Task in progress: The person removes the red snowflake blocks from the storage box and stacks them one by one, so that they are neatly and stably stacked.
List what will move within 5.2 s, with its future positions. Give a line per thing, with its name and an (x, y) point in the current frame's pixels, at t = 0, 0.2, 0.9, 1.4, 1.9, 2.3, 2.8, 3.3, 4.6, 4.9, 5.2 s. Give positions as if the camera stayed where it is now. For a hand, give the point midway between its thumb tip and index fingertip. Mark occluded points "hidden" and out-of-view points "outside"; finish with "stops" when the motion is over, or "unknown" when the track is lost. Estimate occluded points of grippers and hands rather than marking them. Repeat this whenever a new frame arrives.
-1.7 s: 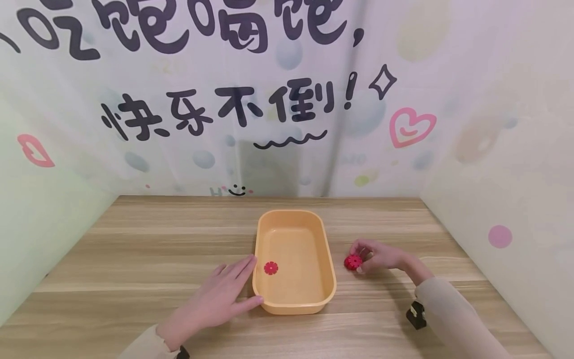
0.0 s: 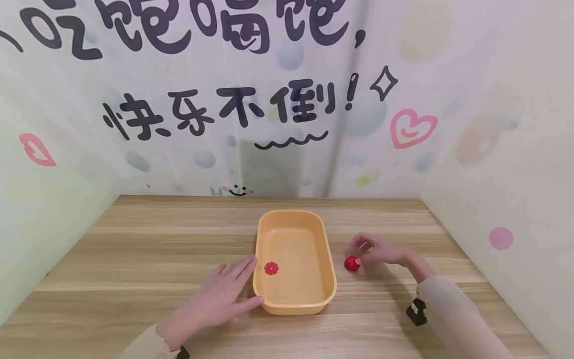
red snowflake block: (271, 268) (271, 268) (271, 268) (271, 268) (271, 268) (270, 268) (270, 261) (271, 261) (276, 239) (287, 242) (296, 249)
right hand: (354, 255) (347, 240) (290, 229) (272, 244) (272, 263) (271, 268) (270, 265) (271, 264) (276, 243) (287, 245) (295, 252)

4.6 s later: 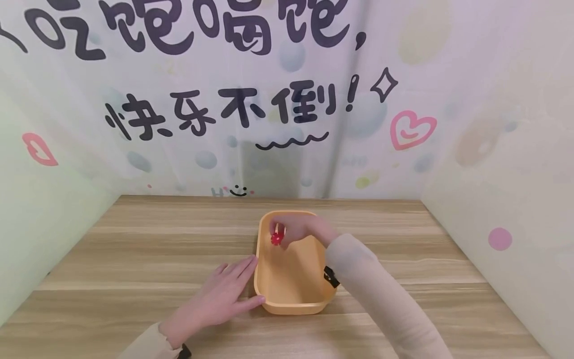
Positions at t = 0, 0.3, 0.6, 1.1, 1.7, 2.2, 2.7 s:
red snowflake block: (277, 238) (288, 242) (297, 249) (319, 251) (347, 257) (356, 259) (355, 260)
right hand: (277, 243) (287, 244) (296, 252) (316, 254) (343, 261) (353, 261) (352, 263)

